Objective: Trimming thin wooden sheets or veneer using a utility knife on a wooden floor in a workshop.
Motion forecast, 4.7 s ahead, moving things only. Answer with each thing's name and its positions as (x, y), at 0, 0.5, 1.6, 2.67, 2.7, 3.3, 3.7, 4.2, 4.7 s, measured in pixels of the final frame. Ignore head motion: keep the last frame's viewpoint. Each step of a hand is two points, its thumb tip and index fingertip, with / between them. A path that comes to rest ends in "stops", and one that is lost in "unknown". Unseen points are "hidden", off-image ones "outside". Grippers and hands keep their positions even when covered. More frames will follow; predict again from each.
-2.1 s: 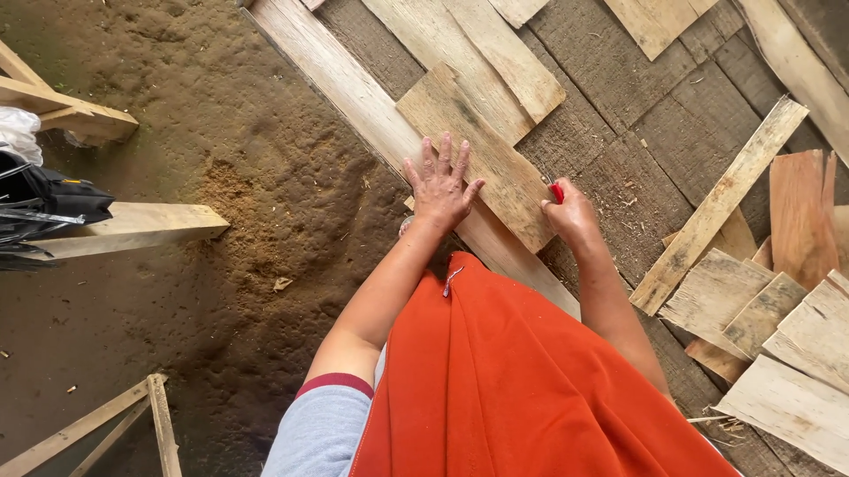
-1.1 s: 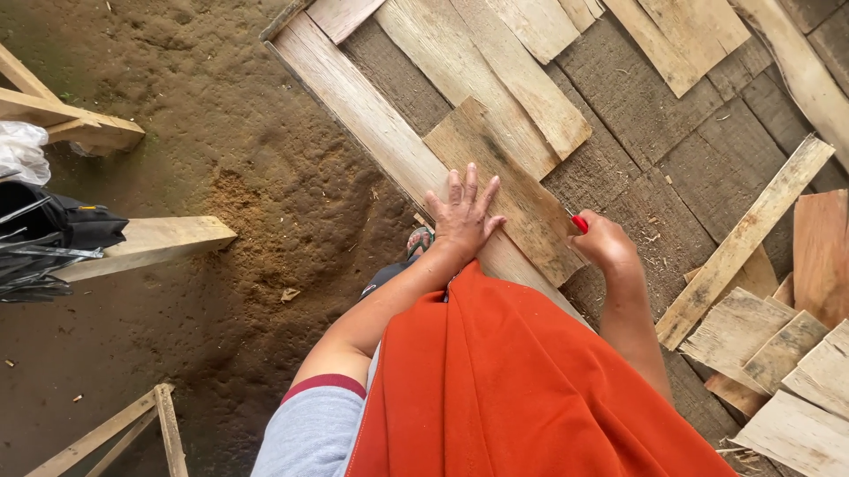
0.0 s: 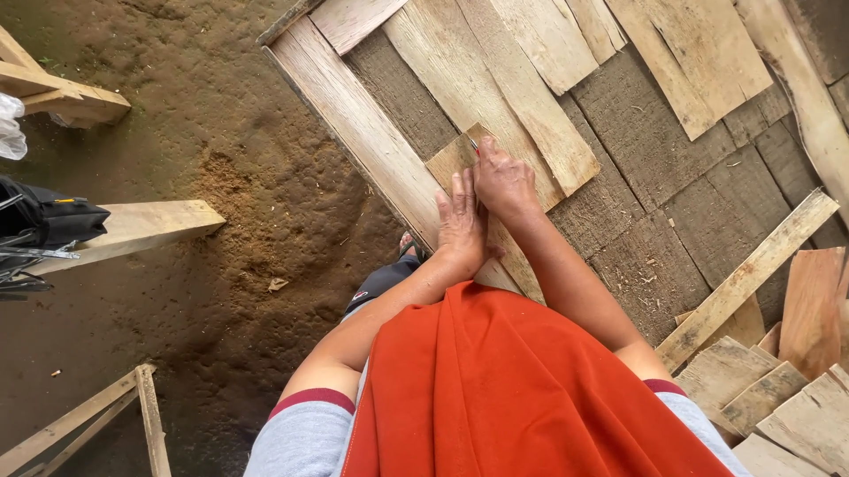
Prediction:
red utility knife: (478, 150) (473, 149) (542, 228) (585, 361) (584, 357) (624, 266) (639, 242) (654, 263) (669, 269)
stained tan veneer sheet: (494, 219) (493, 220) (494, 232) (552, 304) (551, 303) (554, 291) (566, 276) (589, 277) (602, 284)
left hand: (503, 255)/(482, 185) (500, 256)/(480, 185) (487, 266)/(480, 197) (508, 332)/(536, 300) (510, 327)/(538, 298) (571, 247)/(619, 228) (593, 235)/(634, 213) (629, 230)/(641, 224) (644, 238)/(648, 234)
right hand: (480, 161)/(485, 141) (470, 169)/(483, 158) (525, 247)/(536, 239) (571, 359)/(586, 362) (571, 356)/(585, 358) (614, 264)/(631, 257) (620, 242)/(638, 236) (652, 241)/(653, 238) (656, 250)/(665, 245)

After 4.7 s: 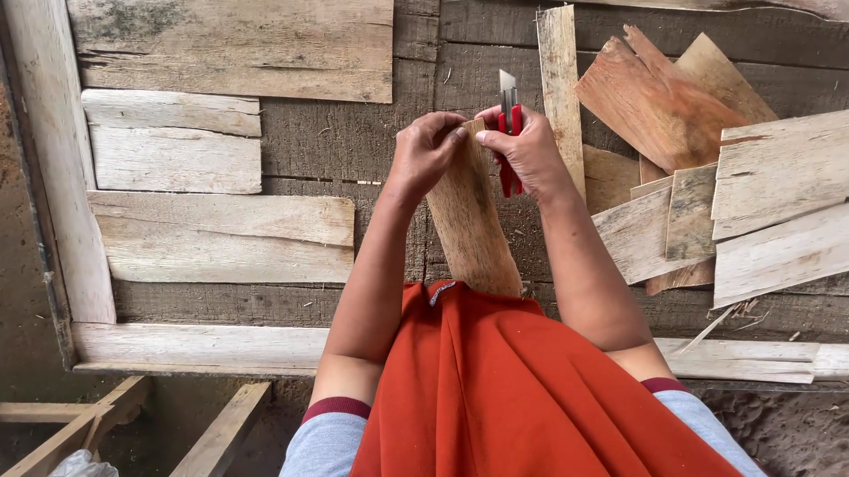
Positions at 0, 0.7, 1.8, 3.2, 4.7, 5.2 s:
red utility knife: (511, 135) (514, 142) (501, 144) (558, 172) (467, 223) (466, 223)
stained tan veneer sheet: (471, 212) (472, 217) (468, 223) (463, 209) (451, 217) (451, 220)
long narrow wooden straightedge: (564, 130) (564, 130) (564, 130) (554, 157) (463, 202) (462, 200)
left hand: (464, 135)/(466, 126) (459, 147)/(473, 126) (458, 152)/(462, 126) (447, 127)/(455, 114) (438, 209)/(440, 171) (440, 209)/(441, 171)
right hand: (477, 138)/(486, 119) (482, 136)/(490, 125) (465, 148)/(475, 124) (534, 175)/(569, 154) (459, 225)/(481, 181) (461, 224)/(481, 181)

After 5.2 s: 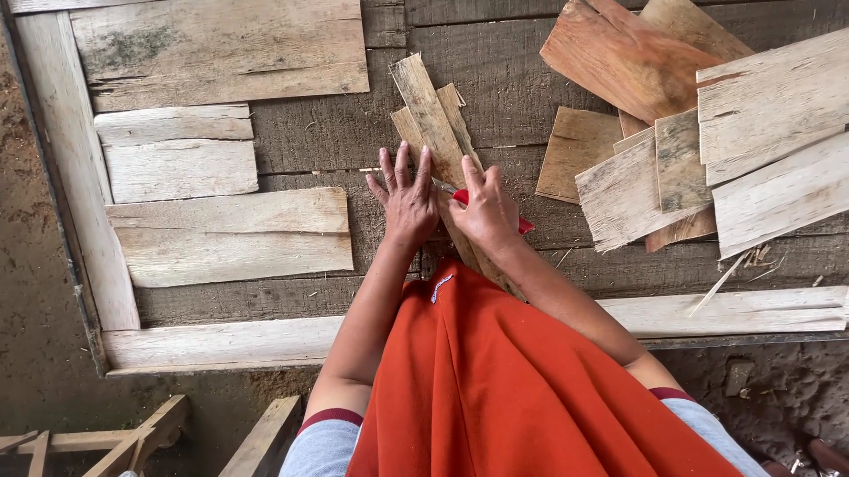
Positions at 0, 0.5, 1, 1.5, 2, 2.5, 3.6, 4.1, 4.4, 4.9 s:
red utility knife: (460, 197) (482, 196) (525, 242) (516, 251) (516, 254) (524, 258) (516, 242) (510, 243) (516, 260) (521, 227)
long narrow wooden straightedge: (451, 174) (456, 178) (462, 193) (462, 202) (460, 206) (464, 210) (463, 210) (456, 207) (459, 214) (468, 223)
left hand: (433, 187)/(428, 149) (453, 197)/(437, 152) (456, 194)/(439, 160) (473, 221)/(449, 183) (476, 236)/(448, 191) (472, 237)/(450, 193) (465, 260)/(455, 199) (465, 261)/(453, 199) (455, 244)/(451, 206) (464, 235)/(448, 186)
right hand: (455, 199)/(469, 153) (469, 200)/(469, 164) (519, 254)/(516, 249) (508, 266)/(514, 263) (516, 275)/(513, 265) (512, 277)/(511, 268) (509, 268)/(513, 261) (509, 266)/(513, 261) (516, 278)/(520, 276) (503, 238)/(515, 218)

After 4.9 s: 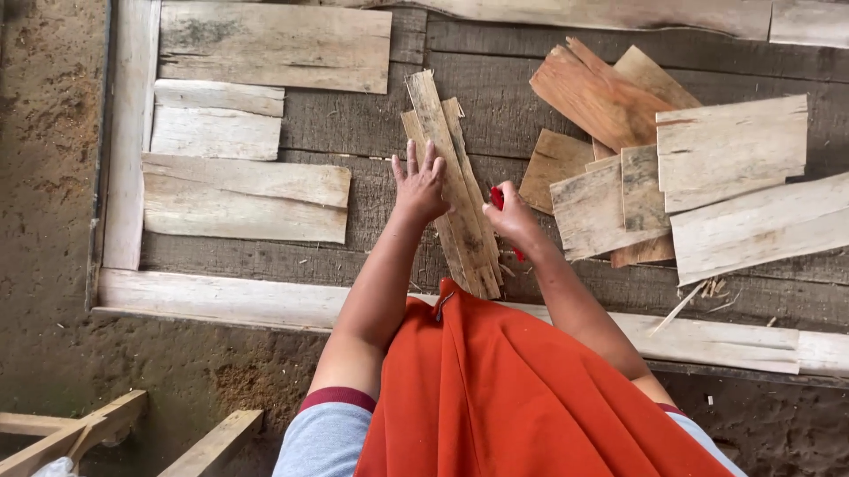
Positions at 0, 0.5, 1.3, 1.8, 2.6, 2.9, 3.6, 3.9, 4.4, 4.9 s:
red utility knife: (499, 203) (459, 140) (456, 141) (464, 169) (470, 185) (471, 193) (473, 212) (479, 235) (480, 242) (487, 279)
long narrow wooden straightedge: (454, 186) (446, 171) (438, 154) (438, 153) (438, 151) (438, 154) (442, 162) (442, 166) (441, 175) (442, 182)
left hand: (449, 210)/(439, 164) (450, 212)/(439, 139) (448, 206)/(436, 133) (448, 201)/(437, 131) (437, 199)/(439, 146) (449, 212)/(441, 146) (456, 218)/(439, 149) (455, 220)/(439, 150) (465, 238)/(453, 180) (460, 244)/(449, 185)
right hand: (483, 209)/(494, 197) (445, 131)/(457, 127) (445, 128)/(458, 118) (453, 154)/(463, 151) (459, 176)/(469, 173) (460, 184)/(470, 180) (469, 219)/(478, 215) (477, 244)/(485, 241) (477, 253)/(488, 249) (487, 293)/(495, 289)

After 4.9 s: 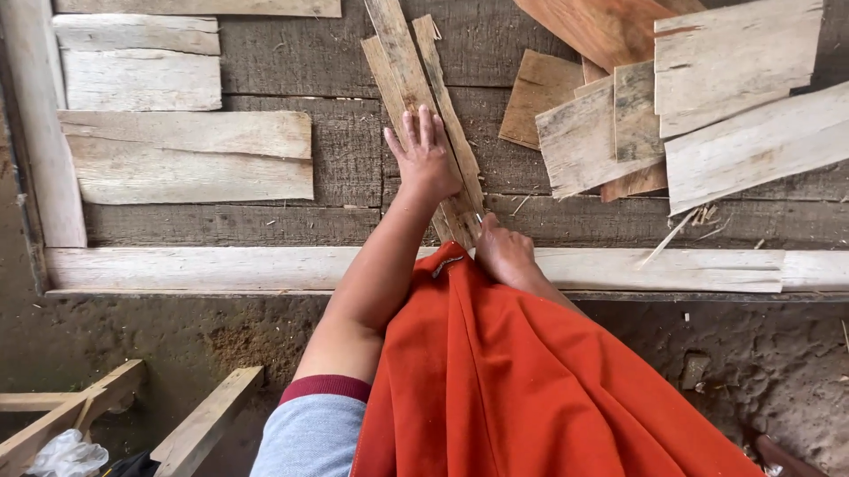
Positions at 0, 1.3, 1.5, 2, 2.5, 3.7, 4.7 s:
red utility knife: (480, 223) (499, 207) (490, 189) (477, 202) (521, 168) (507, 187) (503, 161)
stained tan veneer sheet: (422, 133) (422, 133) (416, 137) (425, 138) (414, 110) (359, 99) (360, 186)
long narrow wooden straightedge: (423, 114) (437, 124) (436, 126) (439, 96) (499, 98) stops
thin ragged veneer offcut: (450, 113) (450, 113) (454, 113) (528, 89) stops
left hand: (450, 186)/(434, 120) (434, 185)/(435, 115) (431, 168)/(409, 125) (431, 163)/(427, 142) (416, 152)/(405, 130) (385, 128)/(363, 125) (427, 189)/(420, 136)
right hand: (480, 237)/(489, 232) (492, 214)/(504, 203) (481, 203)/(495, 193) (465, 209)/(483, 184) (511, 175)/(520, 163) (480, 167)/(491, 147) (489, 171)/(511, 150)

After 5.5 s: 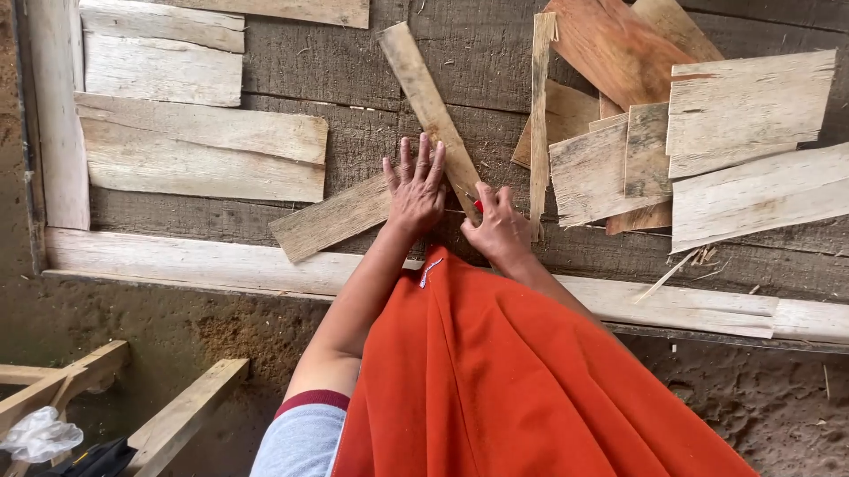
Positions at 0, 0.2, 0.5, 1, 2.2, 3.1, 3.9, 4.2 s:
red utility knife: (479, 205) (475, 205) (472, 208) (476, 203) (468, 155) (488, 205) (467, 155) (474, 165)
right hand: (470, 220)/(480, 184) (468, 223)/(476, 186) (467, 224)/(476, 186) (465, 220)/(475, 187) (470, 168)/(474, 158) (486, 207)/(493, 204) (466, 164)/(473, 160) (475, 177)/(480, 174)

